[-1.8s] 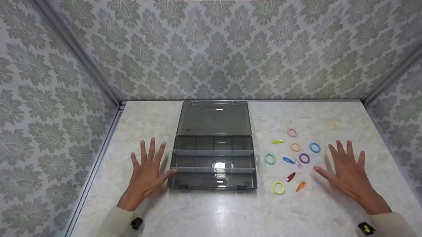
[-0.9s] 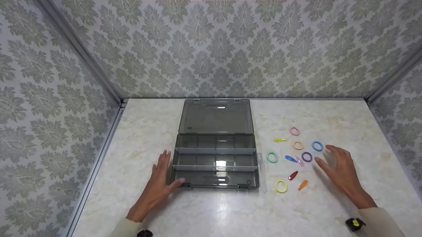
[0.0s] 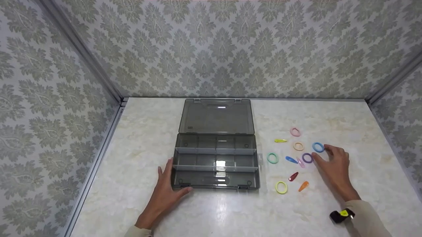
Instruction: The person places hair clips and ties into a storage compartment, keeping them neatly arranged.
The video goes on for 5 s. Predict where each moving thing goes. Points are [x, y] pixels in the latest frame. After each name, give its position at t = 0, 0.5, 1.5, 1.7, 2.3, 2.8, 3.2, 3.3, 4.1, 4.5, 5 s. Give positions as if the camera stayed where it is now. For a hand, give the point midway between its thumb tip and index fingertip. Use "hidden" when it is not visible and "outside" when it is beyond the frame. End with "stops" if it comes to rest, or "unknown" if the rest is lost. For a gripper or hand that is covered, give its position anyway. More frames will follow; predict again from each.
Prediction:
blue hair tie: [318, 147] [318, 147] [316, 146] [313, 144] [292, 141] [272, 141] [260, 141] [257, 141] [232, 144] [220, 147] [206, 152]
right hand: [314, 148] [315, 147] [312, 145] [309, 143] [288, 142] [269, 141] [256, 142] [253, 142] [230, 144] [218, 147] [204, 150]

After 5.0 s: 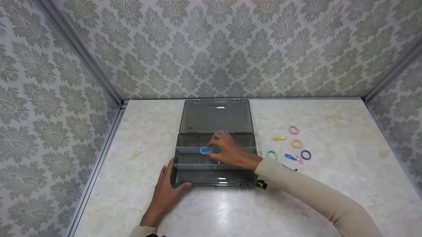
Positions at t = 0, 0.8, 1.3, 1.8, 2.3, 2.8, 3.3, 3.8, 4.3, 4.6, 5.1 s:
blue hair tie: [206, 151] [194, 156] [189, 159] stops
right hand: [204, 149] [192, 156] [185, 157] [183, 157] [196, 155] [213, 156] [225, 155] [243, 143] [262, 134] [273, 131] [287, 127]

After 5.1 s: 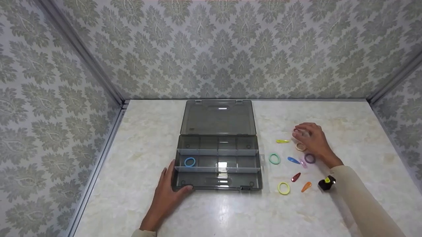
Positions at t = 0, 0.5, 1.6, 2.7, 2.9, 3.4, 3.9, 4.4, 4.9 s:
pink hair tie: [297, 132] [297, 132] [296, 133] [271, 139] [266, 141] [254, 148] [244, 151] [235, 152] [226, 153]
right hand: [290, 130] [293, 131] [291, 133] [266, 138] [260, 140] [249, 146] [240, 150] [231, 151] [222, 152]

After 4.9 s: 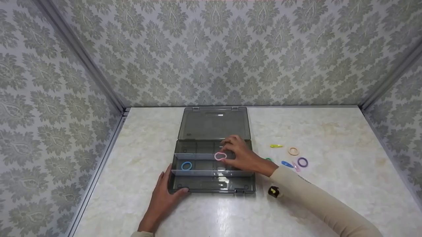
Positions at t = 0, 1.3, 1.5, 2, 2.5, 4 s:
pink hair tie: [220, 156] [202, 164] [200, 166] stops
right hand: [217, 156] [199, 163] [198, 164] [194, 165] [198, 161] [261, 147]

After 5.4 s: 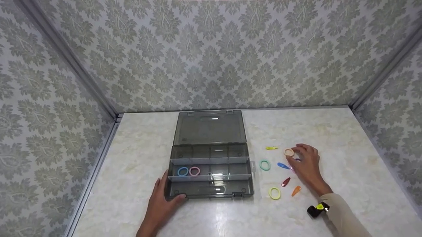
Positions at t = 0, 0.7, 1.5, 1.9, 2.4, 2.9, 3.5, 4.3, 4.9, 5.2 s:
peach hair tie: [289, 153] [288, 151] [267, 151] [258, 150] [244, 152] [231, 160] [219, 167] [207, 170] stops
right hand: [284, 151] [284, 150] [263, 150] [254, 149] [241, 152] [228, 160] [216, 167] [203, 169] [202, 170] [206, 168]

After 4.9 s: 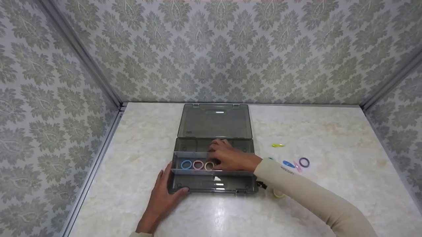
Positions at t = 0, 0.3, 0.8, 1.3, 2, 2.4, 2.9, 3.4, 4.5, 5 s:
mint green hair tie: [270, 159] [270, 159] [270, 159] [270, 159] [270, 159] [270, 159] [270, 159] [270, 162] [256, 156] [243, 160]
right hand: [206, 164] [210, 162] [223, 158] [239, 147] [260, 154] [263, 160] [266, 161] [267, 162] [253, 157] [240, 160]

